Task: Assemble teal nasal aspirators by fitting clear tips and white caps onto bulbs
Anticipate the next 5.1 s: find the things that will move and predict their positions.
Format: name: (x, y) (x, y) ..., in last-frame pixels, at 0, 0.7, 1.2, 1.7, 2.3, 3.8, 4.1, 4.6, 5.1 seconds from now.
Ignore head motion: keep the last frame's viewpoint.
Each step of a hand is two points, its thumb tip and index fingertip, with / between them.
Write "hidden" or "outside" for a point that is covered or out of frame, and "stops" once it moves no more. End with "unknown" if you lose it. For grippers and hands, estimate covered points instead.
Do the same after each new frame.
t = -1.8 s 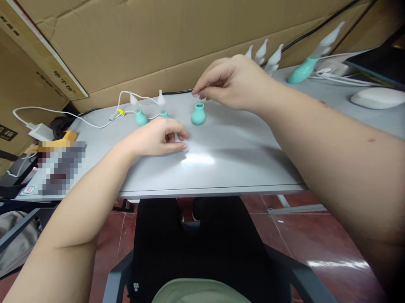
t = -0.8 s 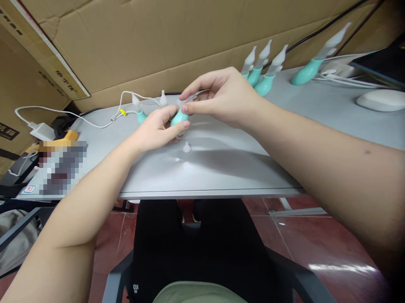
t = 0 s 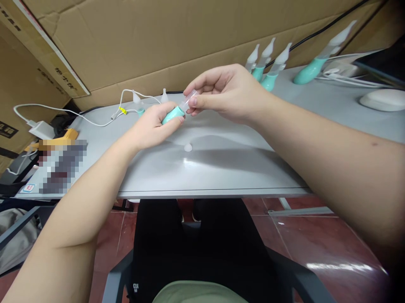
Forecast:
teal rubber bulb: (173, 116) (173, 121) (174, 124) (178, 120) (175, 129) (164, 121) stops
clear plastic tube: (189, 102) (187, 112) (187, 116) (188, 107) hidden (181, 116) stops
white nozzle cap: (188, 147) (188, 147) (188, 147) (188, 147) (188, 147) (199, 117) (192, 104) (190, 110) (187, 108)
left hand: (183, 117)/(178, 125) (185, 119)/(175, 129) (188, 123)/(180, 131) (201, 108)/(182, 124) (200, 106)/(180, 125) (180, 119)/(169, 127) (182, 119)/(171, 126) (188, 116)/(170, 125) (184, 116)/(172, 126)
right hand: (183, 109)/(187, 98) (181, 122)/(180, 115) (180, 125)/(179, 120) (180, 95)/(197, 105) (173, 101)/(189, 117) (195, 119)/(198, 115) (185, 108)/(194, 100) (184, 117)/(189, 107) (183, 113)/(186, 105)

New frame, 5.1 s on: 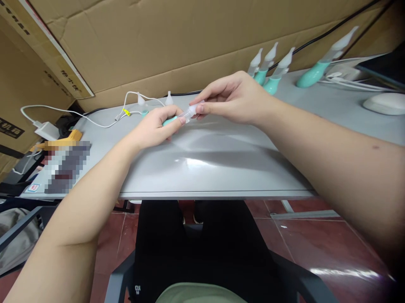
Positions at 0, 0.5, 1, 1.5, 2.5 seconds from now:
white nozzle cap: (192, 110) (190, 110) (191, 106) (193, 114) (197, 104)
left hand: (188, 118)/(176, 128) (186, 117)/(176, 127) (188, 114)/(177, 123) (187, 119)/(180, 126) (197, 122)/(187, 117)
right hand: (187, 115)/(191, 108) (184, 113)/(190, 106) (180, 110)/(190, 104) (182, 120)/(190, 114) (189, 114)/(188, 110)

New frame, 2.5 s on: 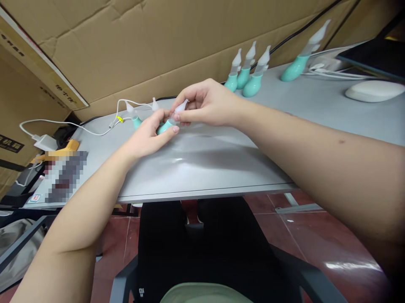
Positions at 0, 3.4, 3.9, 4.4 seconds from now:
teal rubber bulb: (165, 128) (186, 118) stops
clear plastic tube: (174, 118) (186, 106) stops
white nozzle cap: (181, 108) (183, 97) stops
left hand: (181, 125)/(175, 120) (85, 166)/(82, 168) (67, 163)/(72, 165) (66, 181)/(64, 171)

